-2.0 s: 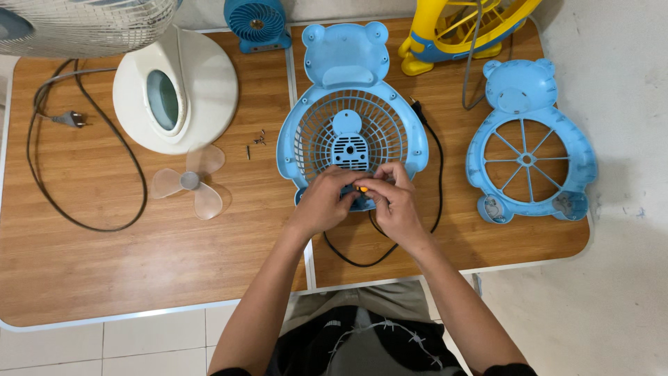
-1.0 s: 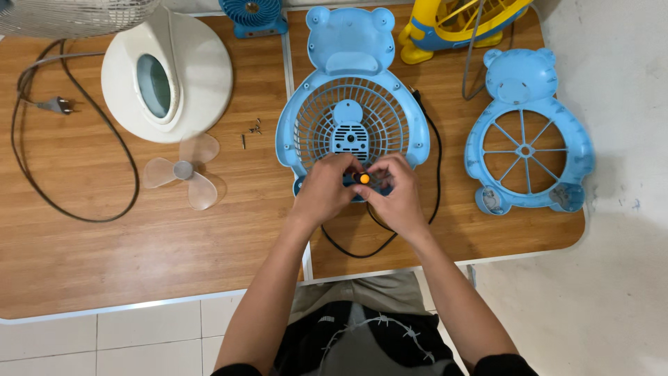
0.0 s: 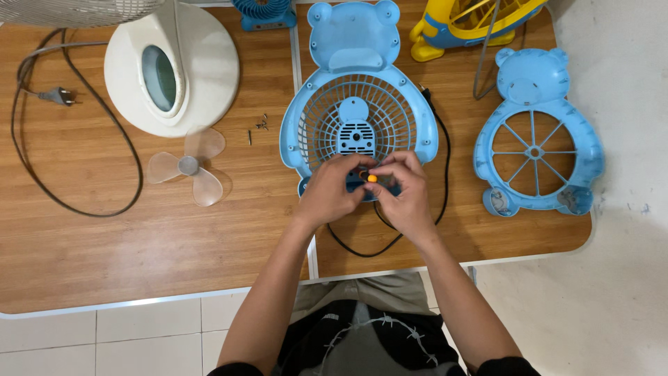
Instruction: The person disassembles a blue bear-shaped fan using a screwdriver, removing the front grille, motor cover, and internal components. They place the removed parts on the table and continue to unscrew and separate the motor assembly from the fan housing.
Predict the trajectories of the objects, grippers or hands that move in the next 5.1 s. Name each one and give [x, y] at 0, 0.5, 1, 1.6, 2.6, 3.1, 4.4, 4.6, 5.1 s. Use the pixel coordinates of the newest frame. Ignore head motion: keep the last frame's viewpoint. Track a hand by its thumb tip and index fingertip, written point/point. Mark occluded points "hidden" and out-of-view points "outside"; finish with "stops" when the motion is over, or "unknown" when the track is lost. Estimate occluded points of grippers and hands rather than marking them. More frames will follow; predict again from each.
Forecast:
orange and black screwdriver: [371, 178] [372, 178] [374, 177] [373, 179] [372, 177] [372, 175] [346, 141] stops
left hand: [363, 189]/[372, 165] [366, 188]/[371, 169] [363, 186]/[376, 165] [367, 188]/[363, 171] [365, 188]/[369, 170] [365, 184]/[372, 166] [350, 151]/[349, 131] [349, 155]/[349, 131] [343, 170]/[341, 132]
right hand: [366, 184]/[372, 173] [370, 188]/[377, 168] [378, 179]/[367, 171] [369, 188]/[375, 174] [372, 188]/[373, 165] [377, 184]/[367, 162] [385, 164]/[381, 139] [386, 173]/[375, 127] [382, 171]/[373, 119]

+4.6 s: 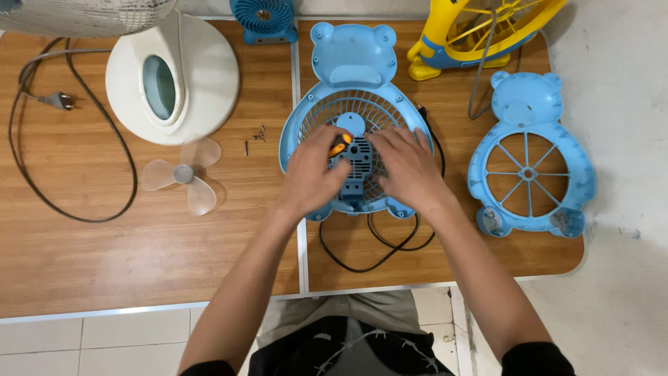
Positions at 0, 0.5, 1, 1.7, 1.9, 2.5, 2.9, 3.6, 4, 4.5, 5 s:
orange and black screwdriver: [339, 146] [343, 148] [331, 126] [258, 152] [242, 154] [181, 163] [162, 163] [165, 161] [188, 148] [239, 140] [251, 140]
small blue slotted motor cover: [355, 156] [359, 148] [362, 123] [266, 135] [244, 138] [171, 144] [153, 146] [143, 139] [171, 120] [250, 118] [268, 116]
left hand: [342, 162]/[344, 138] [337, 177]/[336, 140] [340, 162]/[332, 109] [288, 156]/[274, 122] [271, 159]/[261, 137] [204, 154]/[207, 157] [184, 155]/[184, 158] [183, 153]/[185, 151] [210, 139]/[211, 128] [263, 131]/[265, 124] [275, 129]/[278, 126]
right hand: [379, 181]/[369, 136] [375, 179]/[367, 128] [374, 159]/[375, 102] [322, 148]/[320, 110] [306, 153]/[301, 129] [267, 129]/[264, 116] [244, 140]/[240, 134] [235, 124]/[234, 118] [268, 173]/[267, 153] [315, 167]/[313, 152] [326, 164]/[326, 145]

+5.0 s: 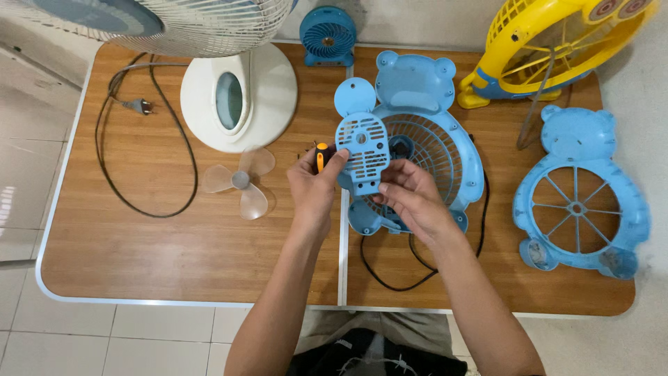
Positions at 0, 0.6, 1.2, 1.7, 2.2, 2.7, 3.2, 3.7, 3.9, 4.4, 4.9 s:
orange and black screwdriver: [320, 159] [308, 156] [276, 150] [289, 160] [298, 163] [274, 153] [301, 143] [285, 133] [280, 131] [289, 146] [308, 181]
small blue slotted motor cover: [361, 141] [338, 128] [338, 161] [358, 172] [364, 171] [340, 163] [355, 130] [345, 130] [338, 146] [351, 152] [353, 155]
left hand: [344, 151]/[344, 148] [330, 149]/[328, 154] [292, 146]/[291, 132] [310, 162]/[310, 156] [318, 160]/[316, 161] [295, 149]/[284, 141] [304, 153]/[299, 135] [298, 137]/[292, 120] [294, 122]/[294, 119] [311, 132]/[310, 142] [339, 174]/[318, 156]
right hand: [383, 186]/[383, 169] [363, 174]/[364, 157] [376, 182]/[374, 167] [394, 180]/[390, 168] [402, 177]/[397, 163] [379, 172]/[375, 161] [386, 154]/[384, 145] [377, 160]/[374, 148] [375, 162]/[372, 149] [382, 157]/[386, 140] [398, 148]/[397, 135]

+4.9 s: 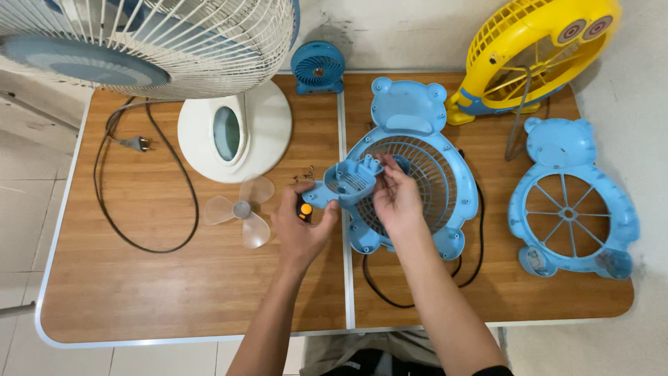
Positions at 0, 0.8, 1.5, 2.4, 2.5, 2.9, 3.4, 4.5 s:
orange and black screwdriver: [305, 210] [237, 206] [217, 209] [219, 200] [219, 201] [264, 217] [277, 215] [223, 213]
small blue slotted motor cover: [347, 182] [277, 169] [249, 175] [275, 201] [272, 199] [283, 206] [287, 209] [280, 214]
translucent three-blade propeller: [242, 210] [242, 210] [242, 210] [242, 210] [242, 210] [242, 210] [242, 210] [199, 212]
left hand: [334, 201]/[313, 185] [260, 187]/[243, 185] [240, 191]/[221, 189] [243, 188]/[242, 185] [243, 189]/[234, 176] [299, 233]/[263, 189] [295, 235]/[267, 194] [228, 216]/[216, 206]
right hand: [389, 168]/[386, 155] [336, 173]/[319, 168] [306, 169]/[296, 176] [287, 227]/[276, 178] [273, 226]/[276, 177] [302, 203]/[286, 211] [303, 227]/[303, 200] [286, 219]/[294, 202]

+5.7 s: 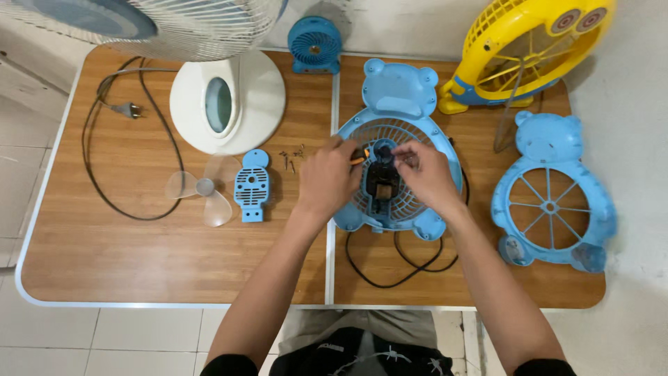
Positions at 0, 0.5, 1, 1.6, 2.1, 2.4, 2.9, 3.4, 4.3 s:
orange and black screwdriver: [360, 157] [373, 165] [385, 172] [378, 154] [380, 161] [383, 162] [383, 161] [382, 165] [391, 167]
left hand: [357, 165]/[353, 154] [363, 185]/[363, 177] [368, 182]/[370, 170] [382, 165]/[383, 139] [383, 169]/[386, 148] [385, 169]/[388, 147] [384, 167]/[387, 152] [392, 173]/[381, 153] [377, 171]/[392, 157]
right hand: [397, 164]/[395, 152] [386, 206]/[391, 167] [383, 205]/[387, 173] [388, 186]/[387, 172] [389, 183]/[387, 171] [380, 180]/[383, 165] stops

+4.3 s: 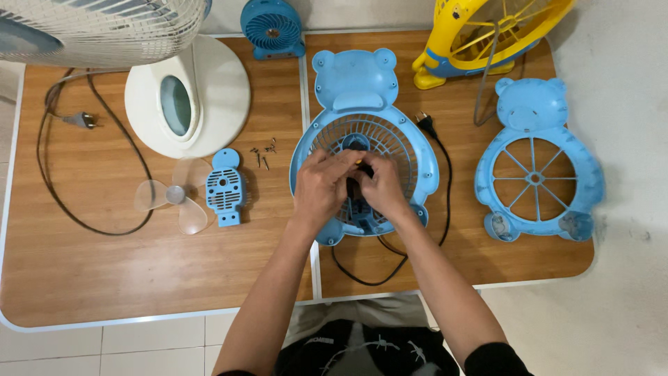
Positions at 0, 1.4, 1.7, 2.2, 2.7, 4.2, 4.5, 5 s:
orange and black screwdriver: [359, 162] [349, 162] [355, 156] [348, 165] [348, 158] [345, 161] [348, 156] [342, 155]
left hand: [345, 168]/[359, 152] [360, 170]/[341, 155] [347, 165]/[355, 145] [362, 173]/[342, 157] [354, 165]/[349, 148] [358, 168]/[343, 153] [346, 168]/[346, 140] [349, 164]/[339, 148]

